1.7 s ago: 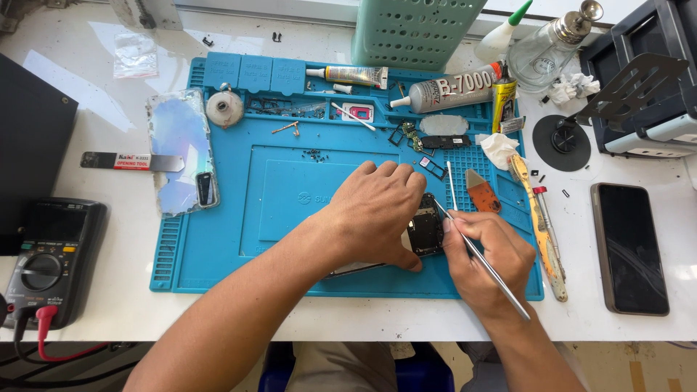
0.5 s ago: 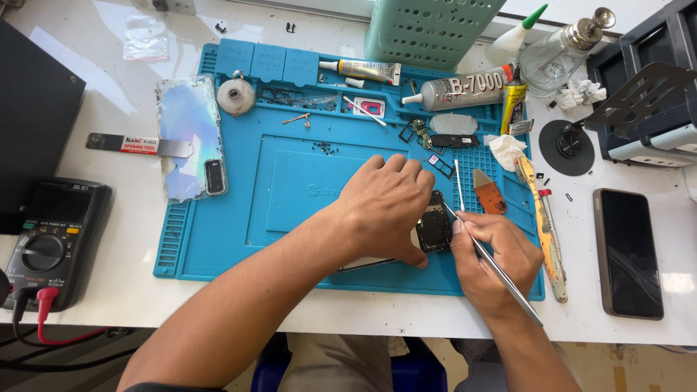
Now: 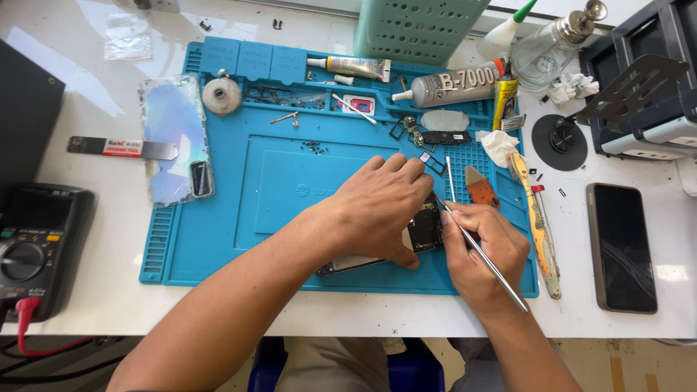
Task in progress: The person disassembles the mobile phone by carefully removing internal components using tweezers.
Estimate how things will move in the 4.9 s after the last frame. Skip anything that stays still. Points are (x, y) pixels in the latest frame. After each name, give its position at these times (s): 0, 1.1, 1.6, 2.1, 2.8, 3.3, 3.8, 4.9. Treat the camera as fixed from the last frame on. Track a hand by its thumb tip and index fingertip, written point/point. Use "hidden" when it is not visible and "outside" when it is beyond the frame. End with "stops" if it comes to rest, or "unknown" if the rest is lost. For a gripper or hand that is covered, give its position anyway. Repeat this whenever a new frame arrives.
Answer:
metal tweezers: (482, 254) (506, 231) (508, 229) (503, 236) (503, 242) (508, 247) stops
left hand: (414, 268)/(420, 188) (416, 261)/(420, 190) (420, 199)/(417, 191) (424, 192)/(426, 192) (416, 180)/(419, 185) (414, 179)/(415, 182) (421, 180)/(414, 183) (430, 186)/(422, 188)
right hand: (445, 211)/(453, 225) (450, 203)/(458, 205) (456, 201)/(461, 205) (449, 204)/(454, 204) (453, 206)/(454, 205) (460, 212)/(462, 214) stops

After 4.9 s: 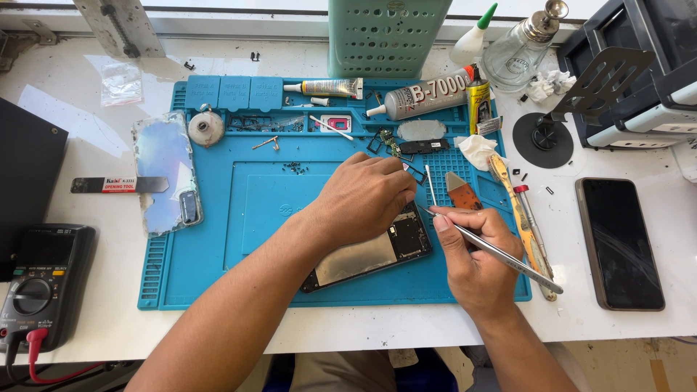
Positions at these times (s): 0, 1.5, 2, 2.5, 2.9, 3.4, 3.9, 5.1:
opened phone chassis: (359, 248) (363, 247) (365, 249) (370, 240) (365, 237) (375, 250) (386, 232) (354, 220)
metal tweezers: (493, 250) (496, 252) (502, 254) (510, 251) (512, 251) (516, 255) (516, 257) (503, 312)
left hand: (414, 191)/(408, 194) (414, 184)/(407, 194) (414, 176)/(400, 191) (392, 345)/(448, 294) (383, 286)/(373, 216) (366, 300)/(405, 235) (375, 263)/(429, 225) (379, 202)/(341, 150)
right hand: (443, 215)/(447, 217) (444, 219)/(447, 219) (450, 215)/(453, 221) (462, 215)/(461, 217) (461, 215)/(461, 216) (464, 219)/(468, 219) (464, 222)/(464, 219) (441, 270)/(451, 273)

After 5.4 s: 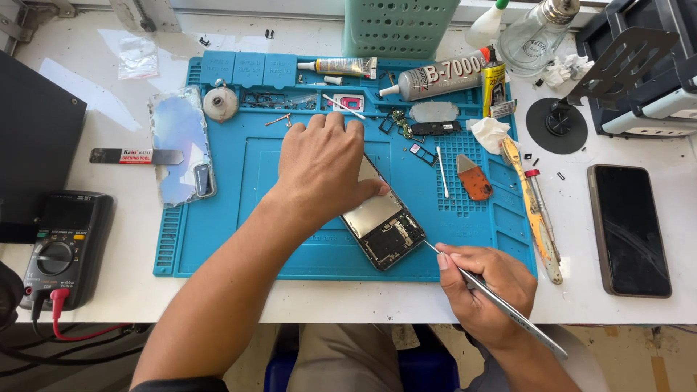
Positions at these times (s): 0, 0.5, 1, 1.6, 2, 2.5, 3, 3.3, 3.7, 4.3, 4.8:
metal tweezers: (495, 299) (494, 299) (468, 313) (464, 310) (470, 305) (468, 308) (471, 308) (484, 305) (472, 308) (470, 303) (482, 311)
left hand: (391, 191)/(354, 140) (392, 190)/(351, 145) (394, 193)/(354, 149) (391, 207)/(358, 153) (398, 215)/(356, 155) (402, 222)/(358, 146) (402, 224)/(360, 149) (402, 225)/(358, 146) (402, 226)/(358, 148) (402, 228)/(360, 155) (402, 227)/(359, 146)

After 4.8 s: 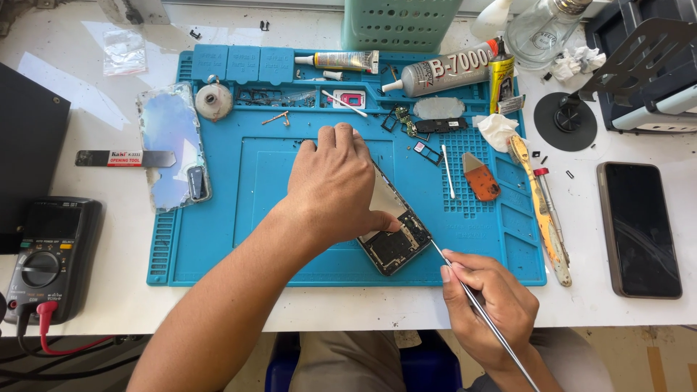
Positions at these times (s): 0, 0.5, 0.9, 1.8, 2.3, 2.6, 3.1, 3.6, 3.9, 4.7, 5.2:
metal tweezers: (485, 316) (472, 308) (499, 309) (473, 313) (507, 305) (510, 310) (516, 312) (512, 309) stops
left hand: (401, 228)/(357, 144) (400, 228)/(357, 152) (401, 227)/(355, 144) (402, 229)/(356, 146) (399, 229)/(373, 153) (435, 241)/(428, 235) (430, 231)/(413, 239) (429, 221)/(414, 226) (435, 224)/(413, 230) (423, 220)/(414, 217) (420, 228)/(415, 236)
right hand: (444, 269)/(451, 276) (435, 263)/(442, 266) (448, 263)/(454, 265) (438, 263)/(448, 270) (459, 263)/(463, 263) (465, 264)/(467, 266) (468, 264)/(471, 265) (468, 263)/(470, 265) (466, 264)/(468, 264) stops

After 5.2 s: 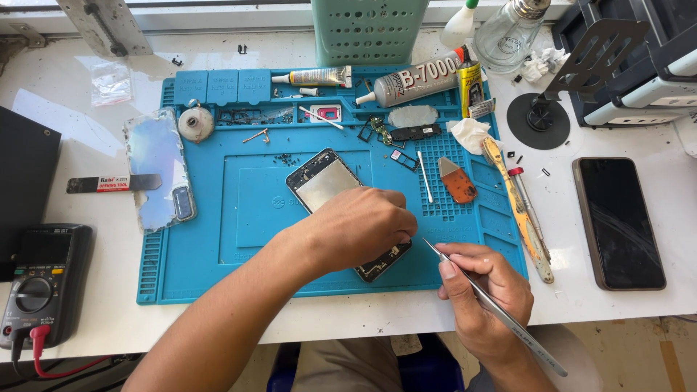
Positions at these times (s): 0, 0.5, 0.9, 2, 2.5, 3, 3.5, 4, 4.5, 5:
metal tweezers: (494, 307) (497, 306) (495, 307) (480, 301) (478, 300) (481, 297) (480, 296) (481, 300) (466, 298) (484, 296)
left hand: (406, 230)/(402, 239) (411, 227)/(405, 234) (403, 218)/(403, 230) (378, 197)/(367, 178) (329, 242)/(319, 172) (326, 245)/(318, 169) (326, 242)/(319, 170) (328, 244)/(326, 165) stops
right hand: (447, 266)/(449, 265) (448, 265)/(452, 262) (448, 266)/(451, 264) (429, 271)/(436, 262) (429, 270)/(437, 265) (430, 267)/(439, 260) (431, 266)/(437, 262) (428, 264)/(433, 261) (431, 271)/(437, 271) (435, 267)/(443, 269)

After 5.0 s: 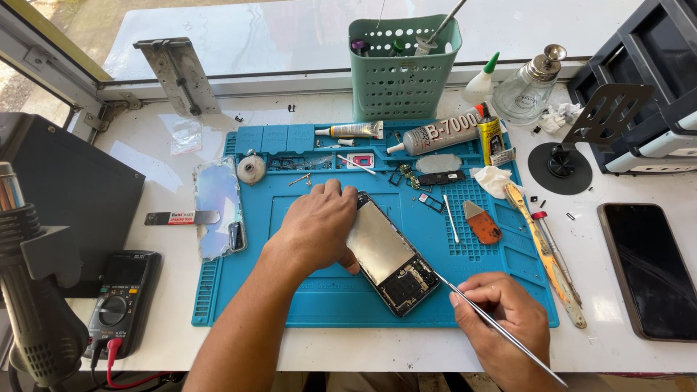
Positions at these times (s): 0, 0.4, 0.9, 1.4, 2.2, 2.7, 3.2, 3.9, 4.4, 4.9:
metal tweezers: (501, 329) (500, 330) (495, 331) (486, 322) (488, 323) (492, 325) (488, 332) (471, 327) (477, 327) (480, 325)
left hand: (353, 276)/(351, 203) (353, 277)/(351, 203) (353, 276)/(352, 202) (354, 275)/(354, 201) (378, 268)/(352, 208) (378, 266)/(350, 205) (375, 269)/(349, 210) (376, 276)/(350, 217) (376, 272)/(348, 216) (376, 270)/(348, 214)
right hand: (452, 299)/(459, 301) (450, 303)/(458, 301) (455, 306)/(458, 298) (452, 306)/(459, 294) (449, 303)/(454, 290) (455, 306)/(458, 295) (450, 307)/(454, 299) (434, 301)/(436, 291) (438, 301)/(441, 289) (444, 301)/(448, 296)

